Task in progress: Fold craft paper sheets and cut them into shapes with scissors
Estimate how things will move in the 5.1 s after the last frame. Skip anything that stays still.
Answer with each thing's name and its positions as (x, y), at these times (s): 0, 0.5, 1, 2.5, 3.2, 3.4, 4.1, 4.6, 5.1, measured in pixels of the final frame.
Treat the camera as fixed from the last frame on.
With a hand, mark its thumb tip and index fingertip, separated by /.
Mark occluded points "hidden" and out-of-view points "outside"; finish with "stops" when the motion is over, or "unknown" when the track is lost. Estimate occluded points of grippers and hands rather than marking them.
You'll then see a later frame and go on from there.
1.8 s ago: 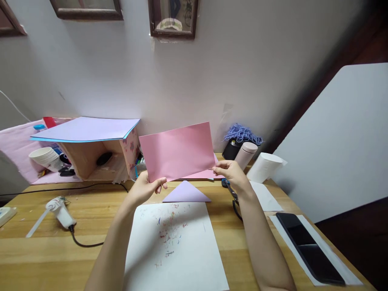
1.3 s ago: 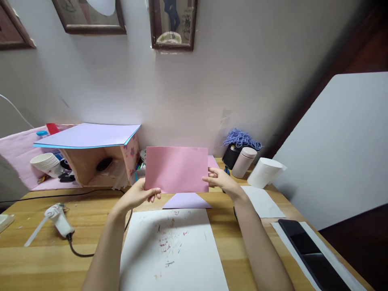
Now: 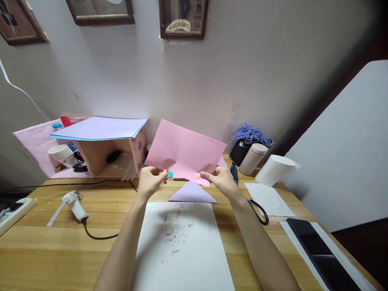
pink paper sheet: (186, 152) (191, 153) (196, 151) (205, 201) (205, 199) (205, 201) (189, 214) (193, 222) (198, 243)
left hand: (167, 172)/(166, 177) (144, 166)/(144, 168) (167, 168)/(167, 171) (196, 208)/(190, 189) (200, 225)/(198, 207) (199, 222)/(198, 212) (181, 257)/outside (205, 237)/(203, 211) (188, 218)/(187, 204)
right hand: (200, 173)/(204, 180) (209, 172)/(210, 175) (213, 171)/(211, 173) (218, 208)/(216, 210) (218, 205)/(223, 213) (222, 199)/(220, 211) (225, 223)/(229, 223) (223, 203)/(225, 209) (221, 209)/(225, 211)

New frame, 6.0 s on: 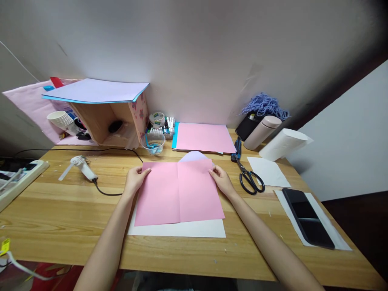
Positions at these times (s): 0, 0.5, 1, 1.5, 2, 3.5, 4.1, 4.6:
pink paper sheet: (179, 192) (187, 197) (190, 199) (190, 198) (191, 201) (195, 185) (195, 185) (197, 180)
left hand: (152, 169)/(150, 170) (159, 172)/(158, 173) (186, 179)/(189, 172) (187, 178)/(189, 170) (187, 178)/(190, 170) (188, 176)/(190, 164) (187, 176)/(189, 164) (192, 183)/(191, 169)
right hand: (209, 170)/(210, 173) (216, 173)/(216, 174) (218, 171)/(216, 172) (218, 171)/(216, 171) (219, 176)/(219, 171) (220, 170)/(223, 175) (221, 171)/(222, 175) (219, 171)/(218, 173)

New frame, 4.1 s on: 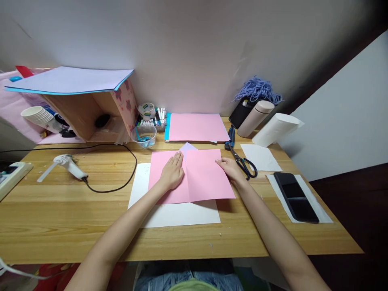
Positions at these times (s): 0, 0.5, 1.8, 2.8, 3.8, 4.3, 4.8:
pink paper sheet: (189, 176) (190, 171) (210, 169) (207, 165) (188, 169) stops
left hand: (181, 168)/(183, 155) (186, 174)/(185, 160) unknown
right hand: (214, 160)/(215, 164) (212, 161)/(212, 163) (217, 174)/(217, 172) (216, 178)/(215, 172) (203, 172)/(207, 176) stops

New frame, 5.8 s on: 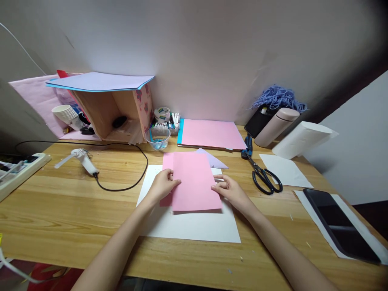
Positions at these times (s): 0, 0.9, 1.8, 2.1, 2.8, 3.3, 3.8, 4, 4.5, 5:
pink paper sheet: (194, 182) (193, 167) (191, 148) (203, 162) (201, 167) (198, 177) (199, 170) (197, 171) (194, 167) (194, 168)
pink paper half sheet: (169, 175) (191, 169) (189, 149) (201, 162) (199, 167) (196, 176) (197, 170) (196, 170) (193, 167) (193, 167)
left hand: (182, 180)/(178, 177) (182, 165)/(183, 157) (178, 154)/(179, 150) (171, 163)/(168, 154) (183, 171)/(184, 170) (178, 167)/(180, 168) (205, 199)/(202, 190) (197, 196)/(197, 196) (195, 186)/(193, 188) (194, 184)/(190, 183)
right hand: (212, 185)/(213, 179) (211, 171)/(209, 163) (214, 174)/(210, 167) (223, 169)/(220, 164) (217, 175)/(214, 169) (229, 171)/(225, 170) (216, 179)/(221, 183) (214, 179)/(220, 184) (212, 184)/(213, 186) (208, 183)/(213, 186)

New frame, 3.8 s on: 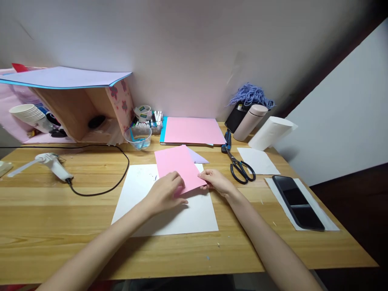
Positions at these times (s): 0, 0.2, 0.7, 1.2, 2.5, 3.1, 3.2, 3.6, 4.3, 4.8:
left hand: (185, 195)/(182, 187) (178, 192)/(178, 193) (176, 183)/(174, 185) (175, 182)/(172, 181) (155, 199)/(168, 190) (157, 201)/(168, 190) (156, 201)/(168, 191) (157, 201)/(168, 190) (156, 202)/(163, 192) (156, 201)/(162, 195)
right hand: (196, 175)/(200, 179) (194, 175)/(200, 180) (192, 180)/(194, 181) (189, 179)/(194, 181) (191, 178)/(194, 178) (175, 192)/(174, 193) (176, 191)/(178, 192) (189, 187)/(190, 191) (207, 186)/(202, 188) (173, 194)/(164, 195)

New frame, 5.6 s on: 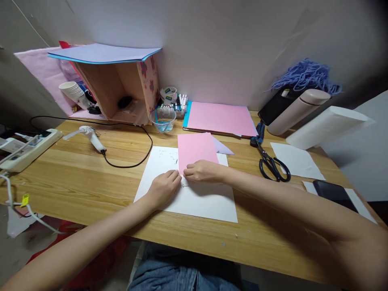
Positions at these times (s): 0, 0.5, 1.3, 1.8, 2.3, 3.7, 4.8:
pink paper sheet: (197, 150) (197, 152) (198, 153) (201, 150) (229, 166) (214, 178) (216, 172)
pink paper half sheet: (197, 150) (197, 152) (198, 153) (201, 150) (229, 166) (214, 178) (216, 172)
left hand: (178, 181)/(179, 181) (177, 181)/(179, 181) (176, 181)/(179, 181) (208, 173)/(204, 158) (221, 169)/(214, 168) (186, 166)/(189, 155) (188, 170)/(189, 156)
right hand: (188, 176)/(194, 178) (204, 173)/(209, 178) (236, 181)/(227, 179) (257, 166)/(246, 155) (255, 152)/(239, 143) (230, 163)/(231, 157) (234, 166)/(234, 163)

